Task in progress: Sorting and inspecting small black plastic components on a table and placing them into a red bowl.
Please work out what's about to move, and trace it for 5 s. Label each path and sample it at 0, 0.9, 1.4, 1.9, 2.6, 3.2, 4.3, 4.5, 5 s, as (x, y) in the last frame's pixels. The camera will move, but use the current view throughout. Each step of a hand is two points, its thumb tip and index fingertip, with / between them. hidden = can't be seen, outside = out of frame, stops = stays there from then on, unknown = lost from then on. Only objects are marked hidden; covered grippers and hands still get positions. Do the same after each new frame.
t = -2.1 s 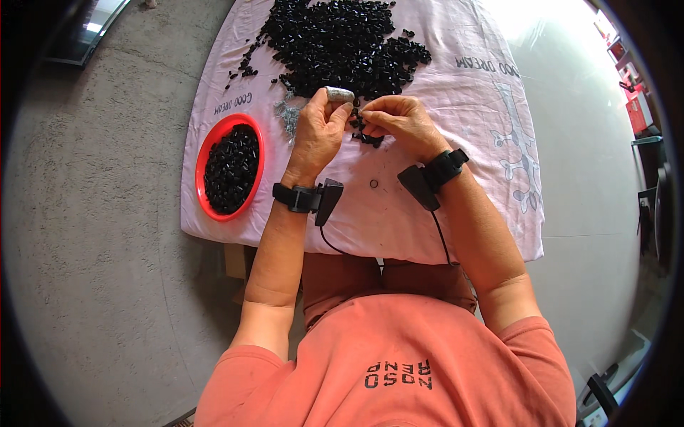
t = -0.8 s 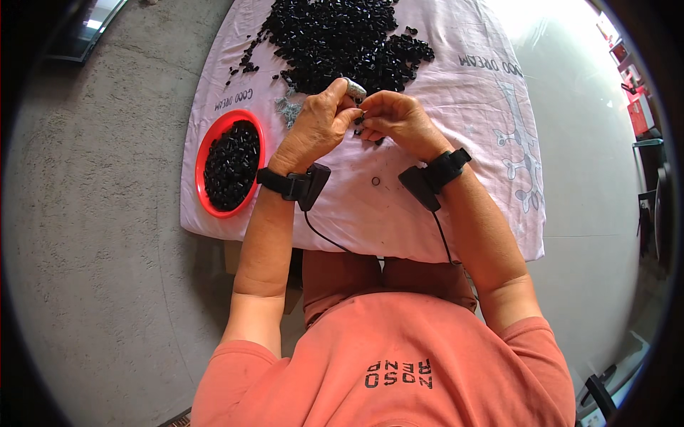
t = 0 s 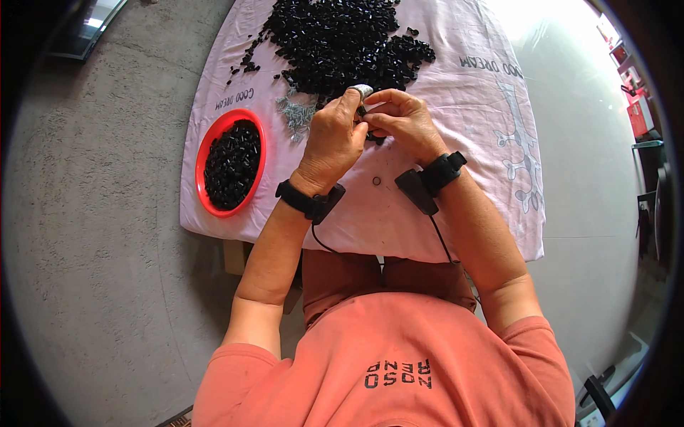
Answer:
left hand: (363, 120)/(365, 93) (355, 115)/(361, 96) (359, 111)/(356, 84) (296, 121)/(295, 116) (237, 131)/(236, 134) (346, 111)/(345, 103) (343, 120)/(340, 115) (337, 119)/(333, 116) (345, 114)/(348, 105)
right hand: (367, 114)/(364, 102) (362, 113)/(356, 104) (371, 101)/(356, 97) (391, 88)/(380, 82) (397, 87)/(389, 82) (387, 102)/(375, 90) (384, 94)/(378, 90) stops

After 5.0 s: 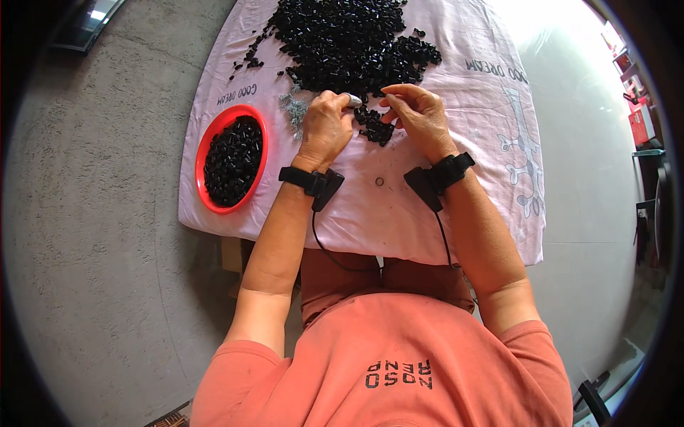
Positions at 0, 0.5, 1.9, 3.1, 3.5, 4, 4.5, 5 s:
left hand: (349, 114)/(352, 104) (362, 117)/(359, 110) (365, 104)/(369, 97) (354, 99)/(359, 97) (362, 100)/(366, 98) (360, 102)/(362, 101) (363, 102)/(367, 100) (366, 101)/(367, 99)
right hand: (387, 96)/(381, 92) (378, 108)/(374, 98) (374, 109)/(369, 104) stops

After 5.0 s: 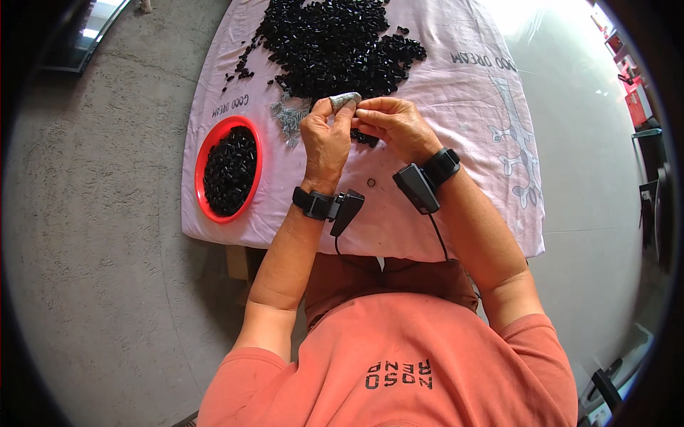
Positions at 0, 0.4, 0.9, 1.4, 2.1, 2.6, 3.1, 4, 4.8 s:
small black plastic component: hidden hidden hidden (347, 123) (343, 126) (344, 111) (350, 104) (352, 105) (356, 112)
left hand: (352, 103)/(354, 101) (355, 105)/(352, 102) (359, 106)/(358, 100) (342, 127)/(340, 118) (335, 128)/(335, 122) (339, 114)/(342, 107) (344, 105)/(348, 99) (347, 108)/(349, 102) (347, 112)/(349, 108)
right hand: (361, 111)/(353, 107) (362, 108)/(354, 105) (364, 105)/(357, 105) (372, 98)/(364, 98) (369, 101)/(361, 103) (361, 109)/(355, 112) (357, 113)/(351, 117) (356, 117)/(351, 113) (358, 119)/(354, 109)

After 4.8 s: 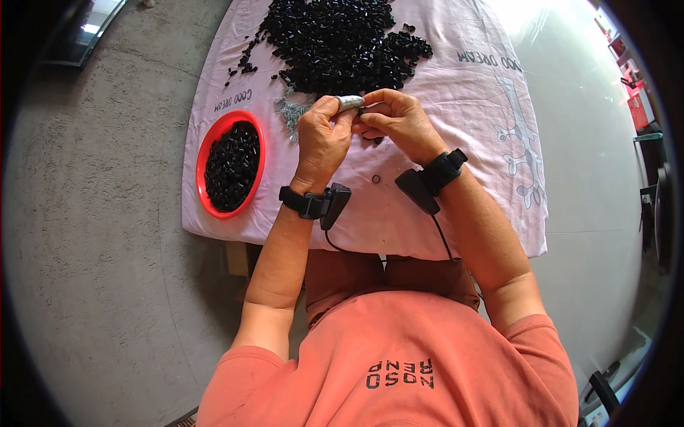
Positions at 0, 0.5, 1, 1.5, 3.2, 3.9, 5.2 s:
left hand: (352, 108)/(354, 104) (357, 121)/(357, 105) (350, 118)/(354, 103) (350, 115)/(353, 101) (350, 113)/(352, 108) (353, 100)/(357, 97) (309, 118)/(319, 111)
right hand: (363, 115)/(359, 105) (366, 113)/(358, 97) (357, 118)/(348, 102) (359, 114)/(349, 98) (391, 88)/(383, 84) (375, 98)/(369, 93) (378, 96)/(372, 91)

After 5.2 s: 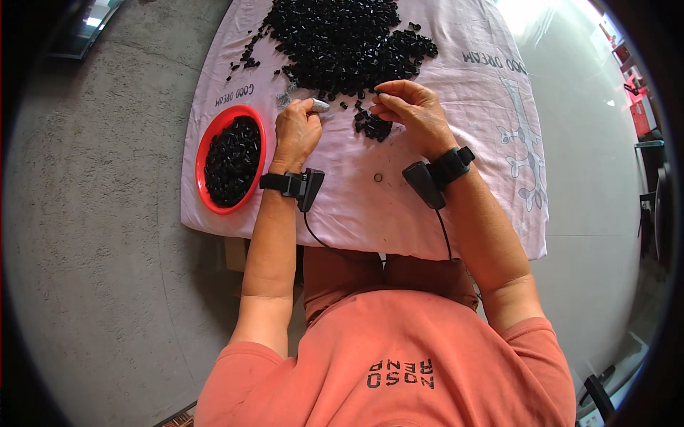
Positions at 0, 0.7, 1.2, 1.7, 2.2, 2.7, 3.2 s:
small black plastic component: (377, 93) (377, 94) (377, 94) (376, 95) (368, 102) (360, 106) (359, 108)
small silver metal spring: hidden hidden hidden (321, 121) (339, 109) (368, 104) hidden
left hand: (311, 114)/(322, 107) (310, 119)/(315, 112) (304, 125)/(305, 119) (309, 128)/(311, 124) (330, 110)/(335, 104) (356, 99)/(360, 93) (352, 102)/(354, 98)
right hand: (381, 94)/(376, 88) (379, 96)/(374, 90) (382, 96)/(376, 92) (379, 97)/(372, 91) (373, 105)/(367, 97) (365, 109)/(360, 101) (364, 110)/(358, 103)

